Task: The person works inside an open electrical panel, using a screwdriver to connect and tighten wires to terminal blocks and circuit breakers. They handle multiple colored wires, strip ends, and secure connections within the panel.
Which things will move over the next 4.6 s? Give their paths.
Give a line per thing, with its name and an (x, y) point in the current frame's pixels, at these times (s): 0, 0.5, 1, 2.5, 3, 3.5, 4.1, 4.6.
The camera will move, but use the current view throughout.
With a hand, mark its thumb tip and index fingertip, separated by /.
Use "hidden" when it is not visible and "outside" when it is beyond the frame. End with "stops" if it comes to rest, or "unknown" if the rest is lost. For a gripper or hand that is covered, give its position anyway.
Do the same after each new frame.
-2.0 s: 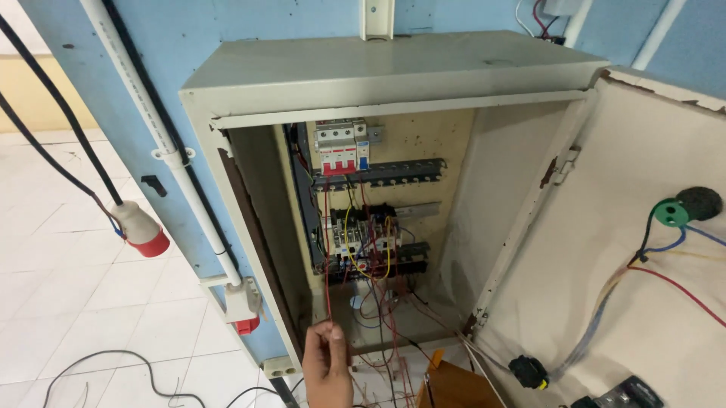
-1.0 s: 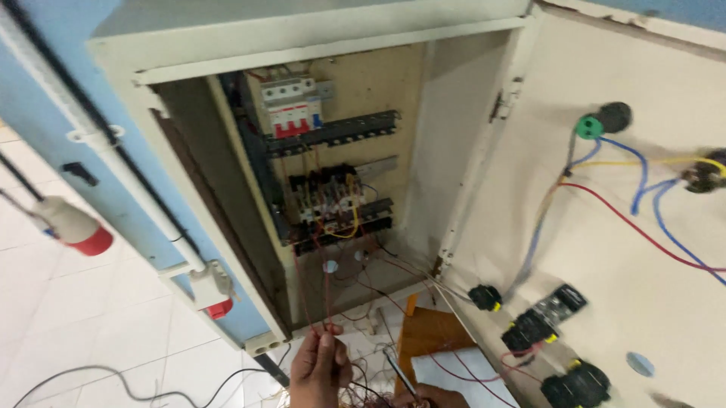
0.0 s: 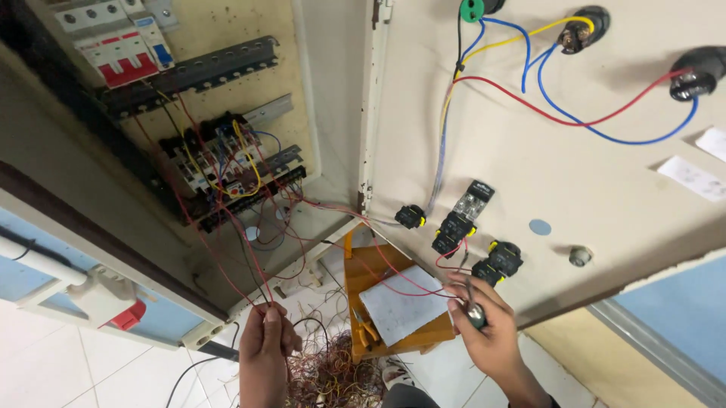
green-handled screwdriver: (474, 309) (611, 339) (614, 307) (584, 292) (576, 283) (570, 271) (565, 266) (564, 264)
bunch of red and black wires: (254, 281) (247, 284) (243, 283) hidden hidden (291, 282) (285, 264) (279, 271)
beige metal panel door: (539, 142) (555, 135) (555, 133) (581, 125) (563, 128) (544, 127) (537, 135) (542, 135)
right hand: (453, 302)/(444, 291) (595, 296)/(619, 286) (582, 286)/(654, 272) (562, 288)/(654, 274) (553, 282)/(649, 273) (546, 275)/(649, 263) (536, 277)/(644, 264) (536, 274)/(647, 265)

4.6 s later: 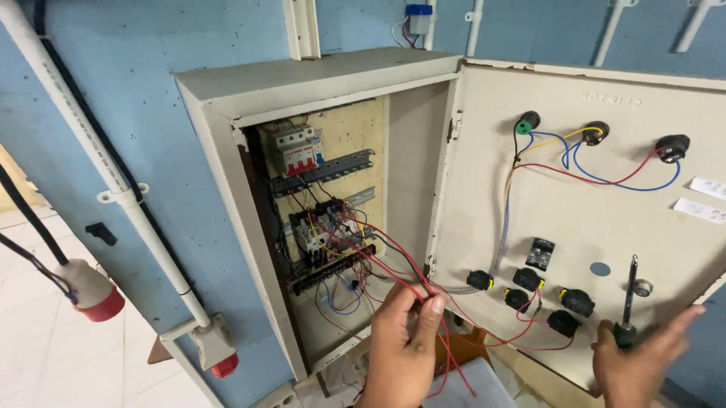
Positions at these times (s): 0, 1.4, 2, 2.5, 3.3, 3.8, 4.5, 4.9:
green-handled screwdriver: (627, 315) (633, 316) (622, 323) (620, 319) (608, 321) (608, 322) (605, 317) (602, 312)
bunch of red and black wires: (408, 277) (397, 274) (398, 277) (407, 282) (461, 314) (430, 336) (386, 370) (382, 379)
left hand: (437, 297)/(446, 301) (372, 274)/(366, 276) (363, 281)/(353, 282) (393, 298)/(395, 297) (418, 360)/(418, 346) (402, 381)/(416, 386) outside/(382, 400) outside/(377, 394)
right hand: (604, 329)/(704, 310) (609, 325)/(708, 312) (605, 334)/(700, 312) (602, 331)/(699, 313) (597, 334)/(694, 315) (598, 331)/(694, 314) (400, 339)/(369, 352) (357, 340)/(341, 335)

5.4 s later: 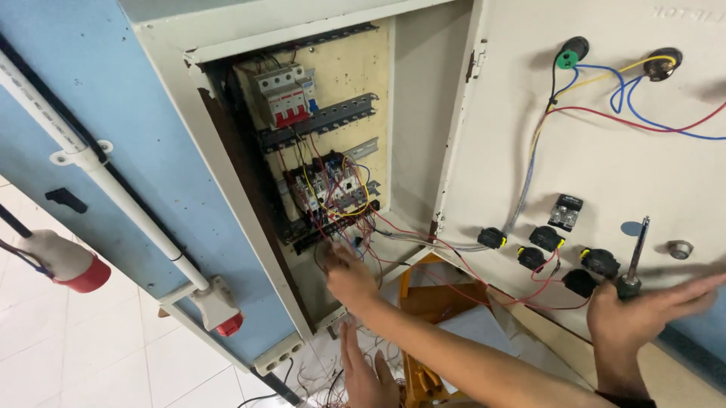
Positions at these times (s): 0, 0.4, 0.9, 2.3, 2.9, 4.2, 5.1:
green-handled screwdriver: (633, 269) (636, 271) (635, 277) (633, 276) (631, 278) (626, 283) (618, 286)
bunch of red and black wires: (344, 252) (344, 252) (344, 252) (344, 252) (344, 252) (321, 241) (316, 289)
beige metal panel door: (613, 153) (611, 153) (610, 158) (601, 157) (599, 159) (596, 157) (576, 170)
left hand: (374, 353)/(354, 322) (333, 313)/(333, 306) (325, 334)/(317, 323) (367, 351)/(358, 334) (367, 329)/(337, 309) (340, 273)/(317, 250) (340, 297)/(342, 293)
right hand: (346, 259)/(338, 248) (338, 263)/(332, 267) (337, 308)/(326, 304) (357, 268)/(339, 265) (346, 258)/(297, 272) (336, 257)/(327, 240) (322, 211)/(318, 215)

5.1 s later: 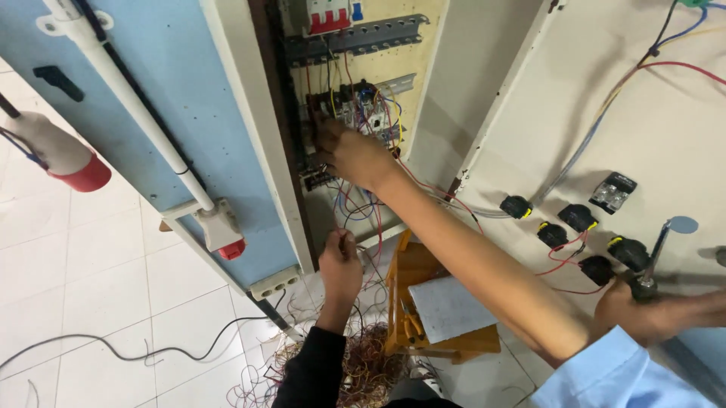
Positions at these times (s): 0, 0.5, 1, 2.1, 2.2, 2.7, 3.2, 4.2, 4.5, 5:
green-handled screwdriver: (649, 273) (645, 276) (642, 274) (648, 271) (651, 269) (637, 281) (626, 295) (580, 323) (577, 316) (522, 315)
bunch of red and black wires: (343, 221) (319, 180) (329, 175) (339, 225) (343, 229) (349, 250) (332, 261) (345, 155) (332, 158) (322, 169)
beige metal panel door: (641, 142) (641, 143) (650, 130) (657, 129) (659, 127) (668, 121) (656, 127) (667, 122) stops
left hand: (348, 237)/(349, 234) (344, 206)/(322, 199) (339, 177)/(322, 167) (354, 255)/(338, 242) (349, 264)/(350, 260) (360, 290)/(363, 295) (370, 296)/(370, 305) (367, 90)/(364, 91) (370, 74)/(365, 92) (365, 82)/(364, 74)
right hand: (343, 144)/(337, 148) (337, 174)/(340, 170) (387, 135)/(381, 135) (382, 109)/(377, 99) (383, 106)/(388, 117) (363, 182)/(347, 173) (402, 170)/(396, 169) (369, 170)/(361, 176) (385, 171)/(394, 165) (401, 181)/(388, 175)

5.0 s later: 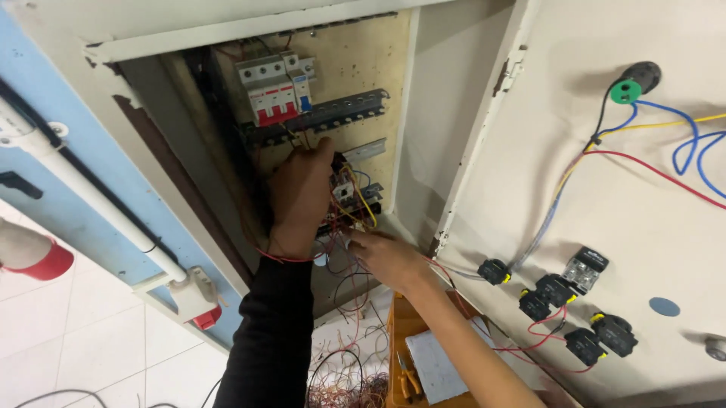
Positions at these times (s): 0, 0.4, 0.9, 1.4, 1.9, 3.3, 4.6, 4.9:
green-handled screwdriver: (503, 407) (468, 401) (446, 402) (485, 398) (527, 398) (373, 224) stops
bunch of red and black wires: (284, 249) (277, 251) (260, 254) (266, 256) (274, 256) (254, 248) (249, 245) (247, 245)
left hand: (324, 163)/(322, 156) (323, 170)/(326, 139) (320, 166)/(325, 170) (319, 170)/(325, 152) (311, 171)/(318, 154) (308, 171)/(319, 172) (323, 178)/(322, 170) (325, 178)/(323, 170)
right hand: (373, 251)/(361, 244) (378, 256)/(366, 258) (464, 306)/(453, 309) outside/(484, 391) outside/(521, 389) (384, 271)/(378, 232) (385, 261)/(377, 232) (385, 262)/(377, 233)

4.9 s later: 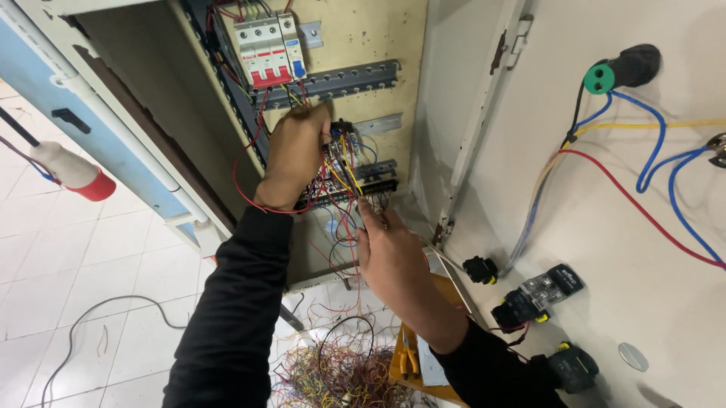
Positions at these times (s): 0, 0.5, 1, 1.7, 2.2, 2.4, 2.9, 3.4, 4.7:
left hand: (328, 143)/(324, 135) (328, 143)/(323, 134) (332, 141)/(325, 136) (305, 133)/(323, 134) (307, 135)/(322, 136) (302, 143)/(323, 136) (307, 141)/(322, 135) (308, 141)/(327, 131) (314, 142)/(342, 103)
right hand: (362, 232)/(361, 203) (359, 232)/(359, 203) (356, 234)/(354, 203) (361, 225)/(364, 203) (366, 235)/(364, 204) (346, 231)/(362, 207) (356, 226)/(364, 216) (355, 228)/(367, 204) (368, 236)/(364, 214)

